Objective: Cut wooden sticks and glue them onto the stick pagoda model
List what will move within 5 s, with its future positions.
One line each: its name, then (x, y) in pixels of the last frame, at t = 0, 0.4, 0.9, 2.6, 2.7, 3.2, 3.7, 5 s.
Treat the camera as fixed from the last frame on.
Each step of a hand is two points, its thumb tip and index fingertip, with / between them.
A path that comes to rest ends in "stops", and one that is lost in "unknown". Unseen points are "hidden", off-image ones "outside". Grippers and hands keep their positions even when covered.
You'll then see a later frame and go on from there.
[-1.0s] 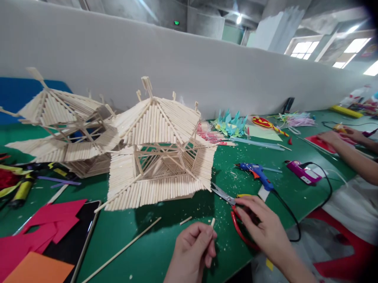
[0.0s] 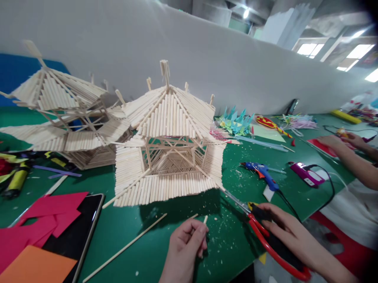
red and yellow handled scissors: (251, 215) (235, 238) (227, 244) hidden (226, 249) (227, 253) (220, 246) (213, 241)
short wooden stick piece: (205, 220) (193, 219) (193, 220) (195, 224) (196, 224) (196, 228) (192, 228) (193, 237)
left hand: (207, 224)/(208, 236) (194, 222)/(195, 233) (191, 224)/(196, 234) (196, 225)/(197, 248) (195, 225)/(198, 247) (195, 233)/(198, 249) (189, 236)/(199, 234) (194, 245)/(202, 247)
right hand: (265, 218)/(255, 209) (245, 269)/(235, 232) (244, 276)/(229, 231) unknown

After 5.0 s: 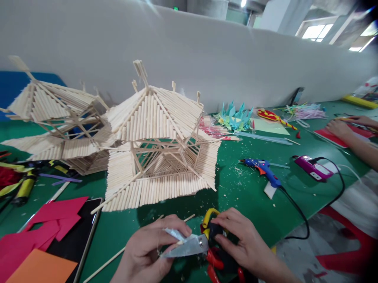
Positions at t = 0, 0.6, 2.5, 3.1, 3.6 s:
short wooden stick piece: (180, 243) (185, 241) (173, 230) (175, 229) (177, 233)
left hand: (181, 251)/(187, 254) (185, 252)/(192, 249) (169, 239)/(179, 245) (173, 237)/(182, 245) (175, 238)/(184, 250)
right hand: (218, 236)/(211, 226) (223, 251)/(208, 225) unknown

